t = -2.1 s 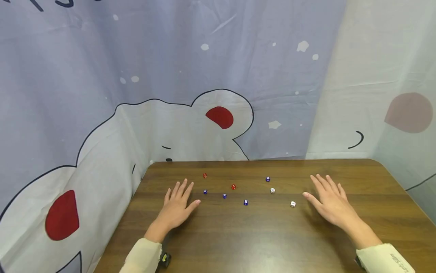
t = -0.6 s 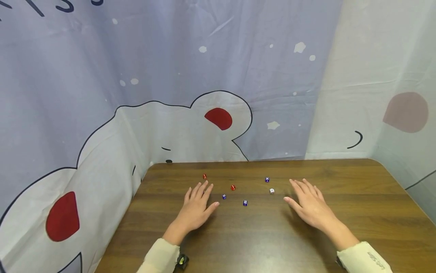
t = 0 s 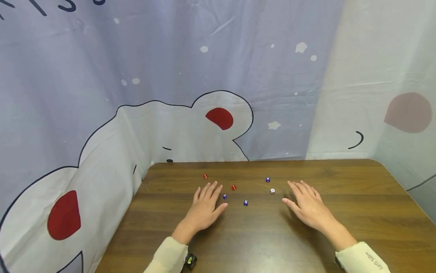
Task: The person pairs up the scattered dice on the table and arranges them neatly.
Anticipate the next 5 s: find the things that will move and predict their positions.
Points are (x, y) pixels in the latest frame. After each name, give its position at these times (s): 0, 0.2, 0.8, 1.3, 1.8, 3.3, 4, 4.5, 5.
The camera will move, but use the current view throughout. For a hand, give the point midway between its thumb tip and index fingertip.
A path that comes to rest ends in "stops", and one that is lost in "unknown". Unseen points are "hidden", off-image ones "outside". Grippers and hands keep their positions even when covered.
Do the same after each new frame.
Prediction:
blue die: (246, 202) (246, 202) (246, 202) (246, 202) (246, 202) (246, 206) (248, 219) (248, 230) (248, 244)
right hand: (282, 189) (280, 190) (269, 193) (261, 196) (255, 199) (246, 206) (247, 218) (247, 229) (247, 242)

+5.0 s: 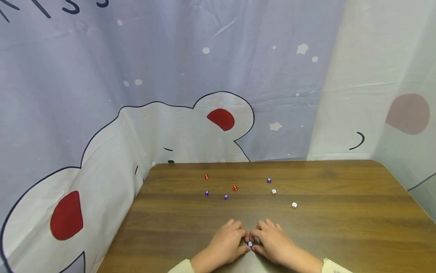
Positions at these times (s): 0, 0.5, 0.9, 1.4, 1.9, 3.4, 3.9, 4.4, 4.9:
blue die: (250, 244) (249, 255) (248, 260) (246, 264) stops
blue die: (269, 180) (269, 180) (269, 180) (269, 180) (269, 181) (256, 191) (254, 198) (256, 209) (258, 219)
left hand: (245, 244) (245, 255) (245, 260) (241, 261) (242, 264) stops
right hand: (249, 243) (250, 239) (260, 200) (263, 180) (266, 179) (254, 191) (253, 199) (255, 209) (257, 218)

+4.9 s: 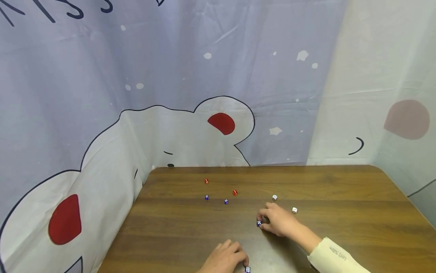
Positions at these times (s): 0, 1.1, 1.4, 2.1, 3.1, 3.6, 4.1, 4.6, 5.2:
blue die: (259, 223) (261, 247) (260, 256) (258, 267) (254, 270) stops
left hand: (245, 271) (245, 269) (245, 268) (245, 268) (242, 267) (223, 220) (207, 194) (205, 197) (207, 199)
right hand: (258, 223) (259, 247) (257, 254) (257, 265) (252, 266) stops

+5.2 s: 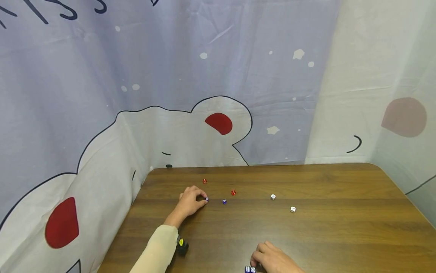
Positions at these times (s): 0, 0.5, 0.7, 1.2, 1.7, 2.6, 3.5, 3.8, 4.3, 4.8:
blue die: (206, 200) (211, 205) (214, 207) (219, 213) (226, 221) (237, 237) (243, 246) (245, 249) stops
left hand: (205, 199) (210, 205) (212, 208) (217, 213) (223, 220) (235, 235) (241, 246) (243, 248) stops
right hand: (251, 268) (251, 268) (251, 269) (251, 267) (251, 268) (256, 260) (248, 229) (243, 219) (232, 208) (227, 202)

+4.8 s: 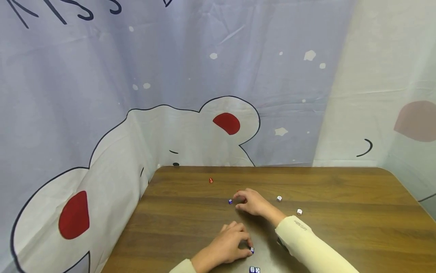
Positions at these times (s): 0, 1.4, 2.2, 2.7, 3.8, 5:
blue die: (230, 202) (233, 204) (245, 214) (252, 221) (262, 242) (258, 251)
right hand: (233, 202) (231, 204) (244, 213) (250, 220) (260, 242) (255, 251)

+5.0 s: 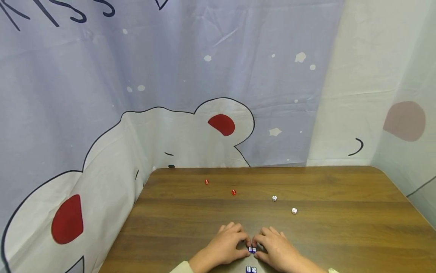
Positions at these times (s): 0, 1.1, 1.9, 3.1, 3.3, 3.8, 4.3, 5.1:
red die: (207, 182) (207, 182) (207, 182) (207, 181) (207, 182) (208, 185) (210, 189) (219, 201)
left hand: (247, 249) (222, 200) (207, 181) (206, 182) (206, 182) (207, 186) (209, 191) (218, 202)
right hand: (251, 250) (251, 251) (251, 250) (251, 250) (251, 250) (251, 251) (252, 250) (252, 231)

